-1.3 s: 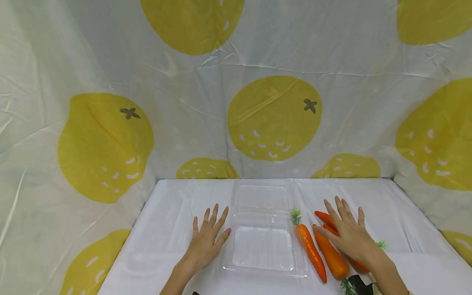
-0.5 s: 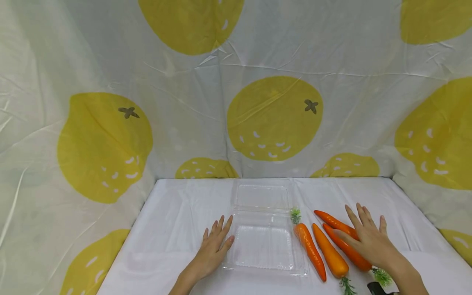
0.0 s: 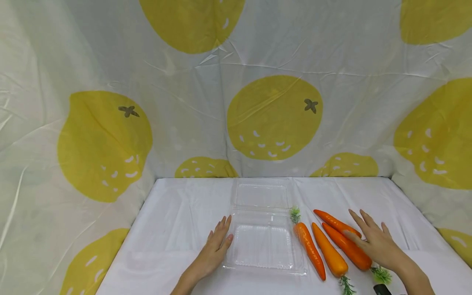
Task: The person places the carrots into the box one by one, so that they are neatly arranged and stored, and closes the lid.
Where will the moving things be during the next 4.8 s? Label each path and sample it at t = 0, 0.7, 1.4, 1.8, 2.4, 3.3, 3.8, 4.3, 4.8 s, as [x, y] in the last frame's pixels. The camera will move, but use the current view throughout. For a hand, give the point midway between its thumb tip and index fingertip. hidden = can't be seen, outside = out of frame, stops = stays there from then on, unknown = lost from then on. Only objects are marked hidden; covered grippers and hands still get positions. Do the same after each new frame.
orange carrot with green top: [338, 224] [339, 224] [336, 222] [335, 222] [338, 216] [307, 206] [283, 216] [272, 221] [270, 225]
right hand: [343, 222] [340, 230] [337, 229] [337, 229] [340, 225] [313, 215] [290, 224] [278, 227] [275, 230]

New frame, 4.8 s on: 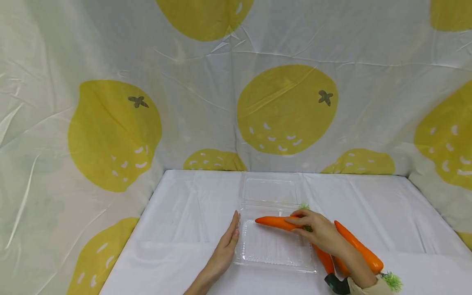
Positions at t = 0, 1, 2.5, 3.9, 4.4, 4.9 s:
orange carrot with green top: [280, 222] [269, 227] stops
right hand: [284, 227] [275, 231] [273, 228] [313, 221] [339, 228] [355, 242]

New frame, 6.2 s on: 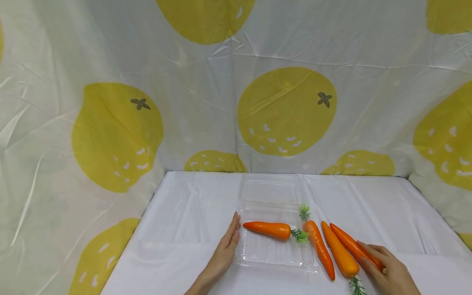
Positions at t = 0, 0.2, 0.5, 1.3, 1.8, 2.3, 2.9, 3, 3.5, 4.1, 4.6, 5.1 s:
orange carrot with green top: [356, 247] [357, 248] [356, 248] [357, 245] [357, 231] [340, 219] [320, 217] [315, 217] [296, 223] [276, 228] [269, 234] [267, 238]
right hand: [353, 250] [354, 251] [354, 252] [358, 248] [359, 236] [343, 224] [323, 222] [319, 223] [299, 228] [279, 234] [271, 239] [267, 241]

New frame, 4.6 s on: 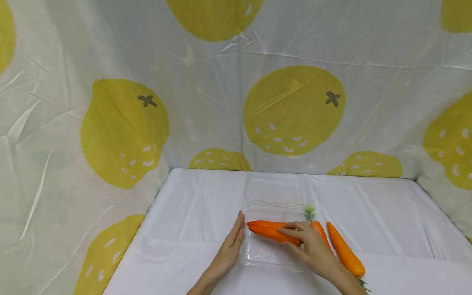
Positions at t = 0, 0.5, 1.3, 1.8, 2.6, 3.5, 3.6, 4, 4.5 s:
right hand: [276, 239] [272, 241] [274, 243] [273, 242] [278, 235] [317, 233] [320, 233] [331, 237] [338, 246]

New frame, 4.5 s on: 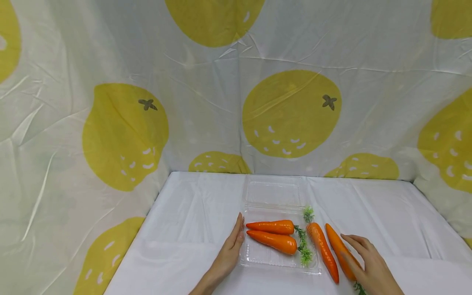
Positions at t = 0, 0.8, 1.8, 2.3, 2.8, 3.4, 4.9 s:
light orange carrot with green top: [342, 251] [344, 253] [342, 251] [342, 250] [342, 249] [344, 245] [327, 222]
right hand: [337, 246] [338, 255] [338, 259] [338, 260] [339, 258] [344, 252] [328, 229]

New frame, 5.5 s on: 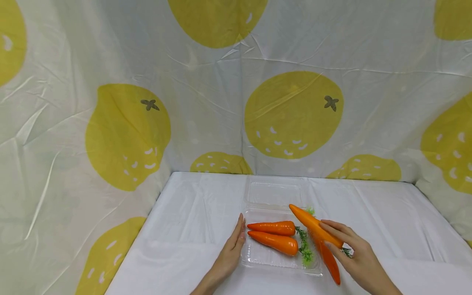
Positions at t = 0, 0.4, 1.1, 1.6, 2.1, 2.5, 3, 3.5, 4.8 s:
light orange carrot with green top: [316, 226] [305, 234] [289, 239] [282, 243] [277, 246] [276, 252] stops
right hand: [316, 234] [306, 241] [290, 246] [283, 249] [277, 253] [274, 256] [273, 258] [273, 258] [276, 252]

